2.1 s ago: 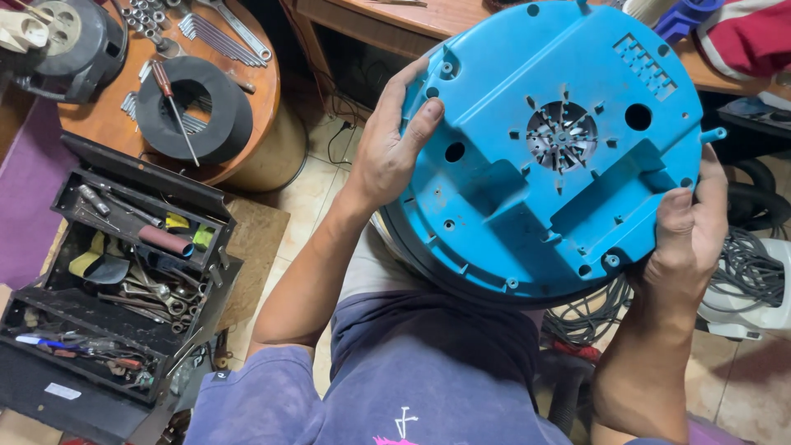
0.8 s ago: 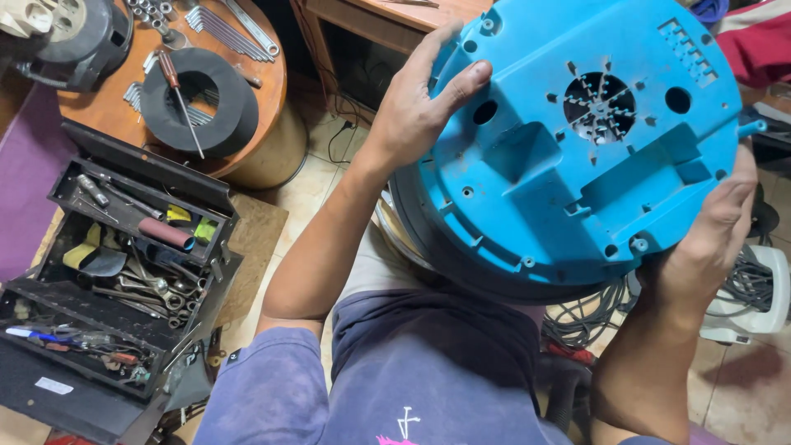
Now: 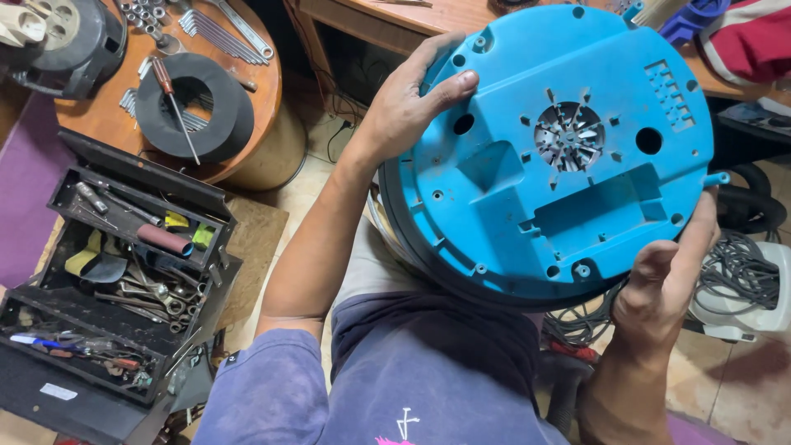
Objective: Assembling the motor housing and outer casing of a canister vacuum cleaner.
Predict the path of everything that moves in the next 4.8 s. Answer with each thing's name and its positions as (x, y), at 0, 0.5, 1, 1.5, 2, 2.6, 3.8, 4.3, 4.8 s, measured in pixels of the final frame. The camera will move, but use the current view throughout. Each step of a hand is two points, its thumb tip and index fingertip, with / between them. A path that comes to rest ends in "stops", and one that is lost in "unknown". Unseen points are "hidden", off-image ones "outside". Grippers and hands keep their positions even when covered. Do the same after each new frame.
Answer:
round blue plastic vacuum motor cover: (556, 151) (556, 149) (568, 150) (548, 147) (549, 145) (552, 141) (590, 84) (575, 107) (570, 117)
left hand: (471, 82)/(467, 38) (467, 84)/(465, 41) (476, 88)/(472, 44) (447, 159)/(396, 112) (448, 87)/(407, 61) (447, 90)/(408, 59) (469, 29)/(484, 12) (459, 55)/(456, 24) (446, 79)/(443, 30)
right hand: (655, 254)/(702, 183) (686, 210)/(690, 153) (695, 197)/(704, 132) (680, 114)/(642, 58) (701, 116)/(654, 72) (705, 114)/(646, 87) (765, 97)/(702, 76) (739, 106)/(708, 43) (715, 134)/(709, 49)

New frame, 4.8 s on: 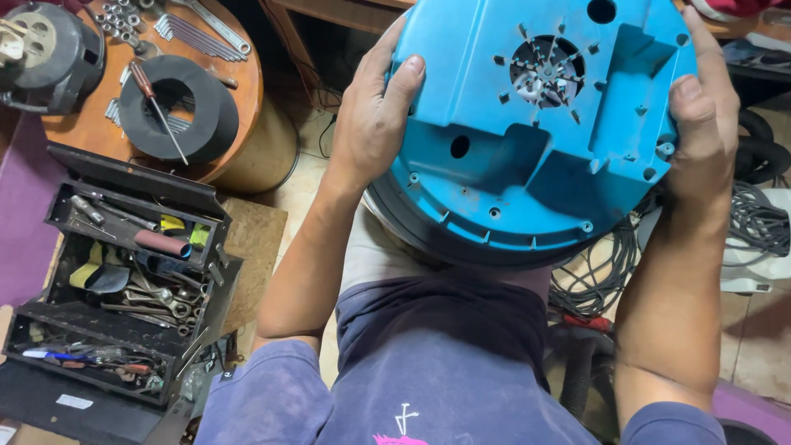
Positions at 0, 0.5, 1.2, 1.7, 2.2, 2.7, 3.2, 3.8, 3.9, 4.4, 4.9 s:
round blue plastic vacuum motor cover: (541, 93) (534, 107) (530, 113) (524, 118) (525, 122) (525, 120) (537, 120) (531, 110) (530, 112) (544, 72) (533, 89)
left hand: (412, 65)/(406, 16) (406, 81)/(403, 28) (397, 86)/(392, 32) (396, 85)/(393, 34) (401, 75)/(406, 28) (398, 86)/(394, 40) (405, 100)/(395, 53) (405, 103)/(382, 55) (404, 105)/(381, 57) (398, 36)/(398, 5) (420, 69)/(399, 24)
right hand: (686, 96)/(677, 10) (668, 121)/(673, 37) (656, 116)/(678, 34) (651, 128)/(671, 48) (652, 153)/(676, 73) (658, 133)/(678, 47) (673, 120)/(684, 39) (668, 103)/(669, 22) (662, 105)/(669, 17) (704, 55)/outside (681, 81)/(666, 9)

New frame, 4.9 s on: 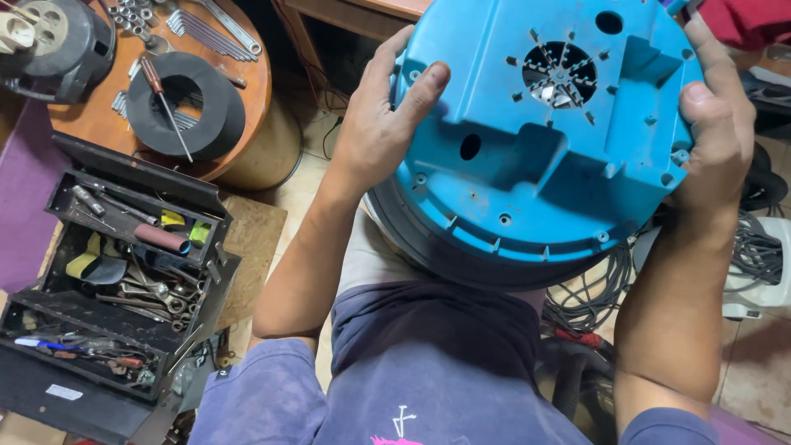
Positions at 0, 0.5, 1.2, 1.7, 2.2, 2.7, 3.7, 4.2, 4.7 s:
round blue plastic vacuum motor cover: (548, 99) (544, 115) (544, 121) (541, 119) (556, 109) (559, 75) (540, 114) (550, 124) (536, 132)
left hand: (437, 74)/(417, 28) (438, 101)/(406, 42) (438, 112)/(408, 44) (432, 108)/(401, 47) (436, 97)/(404, 36) (439, 36)/outside (434, 107)/(400, 45) (445, 107)/(419, 39) (431, 101)/(415, 39)
right hand: (697, 97)/(684, 25) (688, 112)/(686, 36) (684, 124)/(695, 48) (679, 121)/(691, 47) (709, 103)/(701, 27) (738, 63)/(697, 17) (677, 113)/(685, 44) (682, 144)/(705, 75) (665, 157)/(691, 89)

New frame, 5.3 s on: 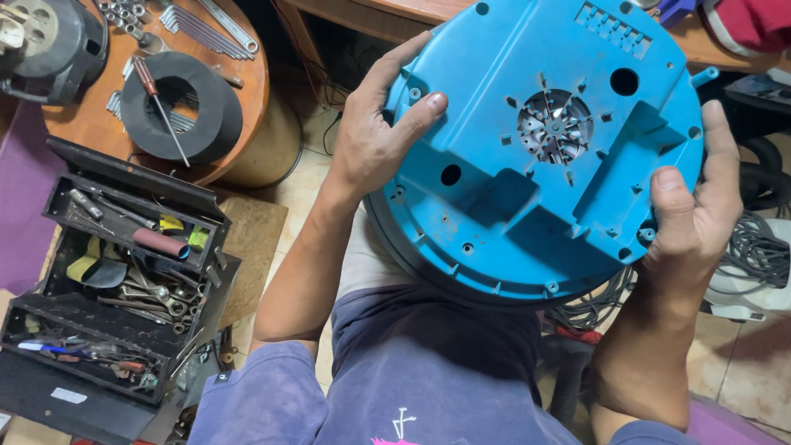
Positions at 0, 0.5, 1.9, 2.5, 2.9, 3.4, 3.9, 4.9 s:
round blue plastic vacuum motor cover: (544, 140) (543, 142) (540, 137) (541, 137) (544, 139) (545, 136) (545, 132) (575, 66)
left hand: (441, 102)/(427, 34) (438, 96)/(431, 32) (432, 112)/(415, 52) (432, 112)/(413, 50) (426, 107)/(412, 44) (434, 84)/(444, 28) (434, 81)/(442, 24) outside/(441, 20)
right hand: (667, 174)/(705, 110) (673, 190)/(715, 124) (687, 157)/(711, 79) (669, 161)/(702, 81) (704, 192)/(712, 114) (671, 208)/(696, 133) (670, 201)/(695, 129) (756, 126)/(758, 49)

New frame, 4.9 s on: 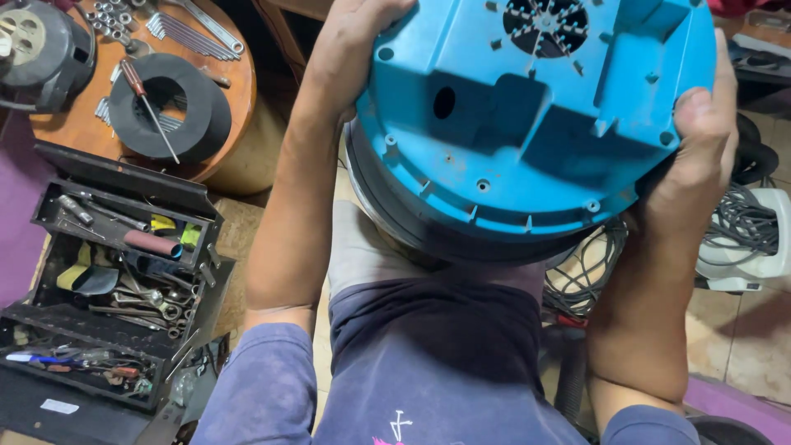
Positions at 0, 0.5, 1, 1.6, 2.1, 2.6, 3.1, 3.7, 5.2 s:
round blue plastic vacuum motor cover: (538, 59) (547, 32) (544, 40) (515, 71) (518, 84) (513, 90) (520, 91) (525, 95) (511, 111)
left hand: (400, 1)/(410, 22) outside/(391, 11) outside/(406, 13) (388, 36)/(395, 0) (399, 50)/outside (393, 56)/(392, 1) (396, 51)/outside (400, 52)/(405, 15) (390, 80)/(389, 30)
right hand: (704, 105)/(703, 35) (731, 73)/outside (714, 80)/(682, 25) (667, 98)/(660, 15) (665, 123)/(661, 48) (657, 136)/(663, 63) (674, 126)/(672, 62) (680, 132)/(669, 63) (656, 152)/(658, 82)

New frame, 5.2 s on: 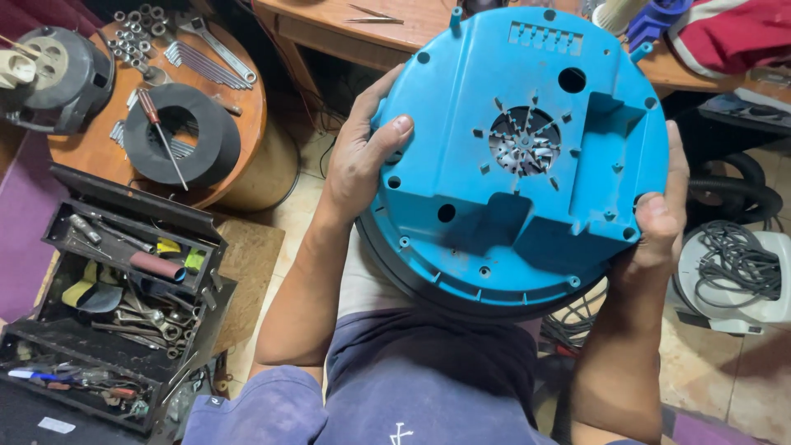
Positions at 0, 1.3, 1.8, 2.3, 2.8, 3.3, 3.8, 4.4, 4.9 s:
round blue plastic vacuum motor cover: (519, 153) (590, 61) (552, 119) (536, 152) (533, 121) (554, 65) (405, 75) (169, 196) (185, 200)
left hand: (403, 120)/(404, 70) (385, 7)/(391, 37) (427, 43)/(448, 29) (435, 88)/(453, 50) (429, 158)/(389, 110) (348, 18)/(375, 49) (271, 70)/(283, 64) (315, 186)/(343, 163) (339, 184)/(371, 160)

